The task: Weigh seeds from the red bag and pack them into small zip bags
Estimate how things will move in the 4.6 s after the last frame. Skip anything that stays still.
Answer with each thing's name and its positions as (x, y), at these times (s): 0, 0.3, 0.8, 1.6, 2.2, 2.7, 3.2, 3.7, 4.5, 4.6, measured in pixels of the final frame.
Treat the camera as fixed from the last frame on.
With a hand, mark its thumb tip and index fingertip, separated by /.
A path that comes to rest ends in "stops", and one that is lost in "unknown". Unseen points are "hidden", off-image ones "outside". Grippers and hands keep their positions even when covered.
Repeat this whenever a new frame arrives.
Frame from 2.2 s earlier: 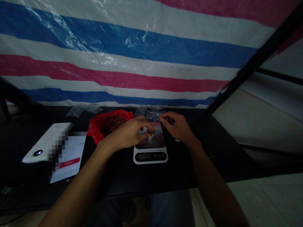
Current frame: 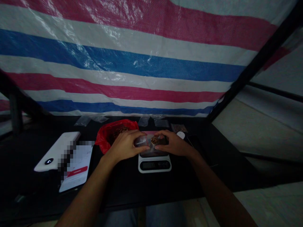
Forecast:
small clear plastic cup: (155, 141) (155, 137) (151, 130) (155, 137) (153, 141) stops
small clear zip bag: (143, 141) (144, 141) (140, 136) (148, 117) (147, 122) stops
left hand: (149, 147)/(147, 136) (152, 146)/(149, 136) (152, 141)/(148, 132) (153, 116)/(151, 110) (146, 124)/(146, 114) (123, 145)/(125, 143) (122, 138)/(126, 141) (127, 143)/(132, 142) (153, 137)/(156, 139) (155, 140)/(159, 141)
right hand: (156, 148)/(154, 137) (156, 143)/(152, 135) (151, 136)/(145, 131) (155, 143)/(150, 132) (158, 135)/(155, 129) (162, 128)/(160, 128) stops

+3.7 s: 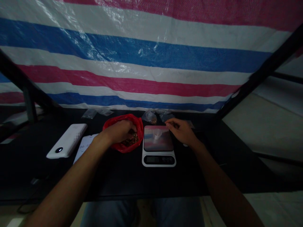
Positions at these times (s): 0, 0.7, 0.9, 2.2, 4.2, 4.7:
left hand: (131, 136)/(137, 135) (158, 132)/(161, 133) (160, 134)/(164, 135) (133, 139)/(137, 137) (132, 137)/(137, 128) (130, 131)/(133, 132)

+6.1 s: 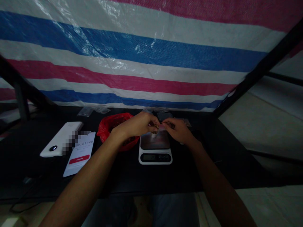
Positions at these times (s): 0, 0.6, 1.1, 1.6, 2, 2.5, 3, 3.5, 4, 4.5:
left hand: (156, 130)/(160, 130) (154, 128)/(158, 125) (132, 131)/(136, 131) (122, 141)/(128, 135) (124, 133)/(128, 133) (157, 130)/(160, 131) (155, 132)/(160, 132) (154, 132)/(161, 128) (154, 128)/(163, 127) (156, 125)/(162, 122)
right hand: (164, 124)/(161, 125) (164, 125)/(160, 125) (164, 125)/(161, 126) (163, 125)/(160, 127) (163, 125)/(160, 127) (163, 125)/(160, 126) (163, 126)/(159, 126) (159, 130)/(157, 131) (158, 129)/(157, 130) (159, 127)/(157, 128)

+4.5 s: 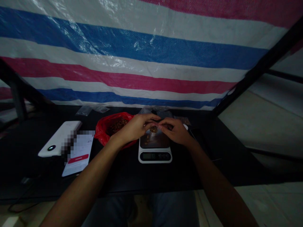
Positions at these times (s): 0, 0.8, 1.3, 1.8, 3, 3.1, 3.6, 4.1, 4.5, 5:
left hand: (155, 123)/(161, 120) (146, 136)/(150, 138) (143, 136)/(147, 139) unknown
right hand: (159, 126)/(157, 127) (145, 145)/(145, 144) (146, 145)/(147, 146) (158, 129)/(157, 131) (172, 133)/(169, 136) (171, 130)/(169, 132) (161, 128)/(156, 127) (161, 127)/(158, 129) stops

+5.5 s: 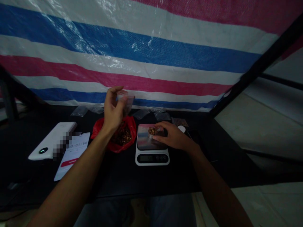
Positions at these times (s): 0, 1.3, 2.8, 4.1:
small clear plastic cup: (153, 132) (153, 128) (153, 112) (149, 134)
small clear zip bag: (125, 103) (142, 131) (131, 119) (133, 129)
left hand: (129, 98)/(125, 90) (149, 137)/(148, 120) (138, 125)/(134, 111) (142, 133)/(137, 113)
right hand: (155, 137)/(153, 128) (151, 132)/(148, 121) (152, 119)/(153, 111) (158, 125)/(158, 122)

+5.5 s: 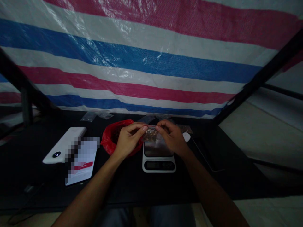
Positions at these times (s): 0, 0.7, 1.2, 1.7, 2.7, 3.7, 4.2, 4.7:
small clear zip bag: (151, 133) (149, 136) (145, 131) (161, 117) (161, 120) stops
left hand: (148, 127)/(148, 128) (149, 130)/(148, 132) (141, 124)/(143, 126) (125, 125)/(128, 124) (128, 144)/(133, 141) (127, 140)/(133, 139) (128, 138)/(132, 137) (131, 137)/(135, 137)
right hand: (156, 128)/(156, 130) (151, 130)/(151, 133) (153, 128)/(152, 131) (158, 118)/(157, 117) (134, 139)/(132, 144) (135, 138)/(133, 141) (140, 131)/(137, 131) (158, 135)/(158, 133)

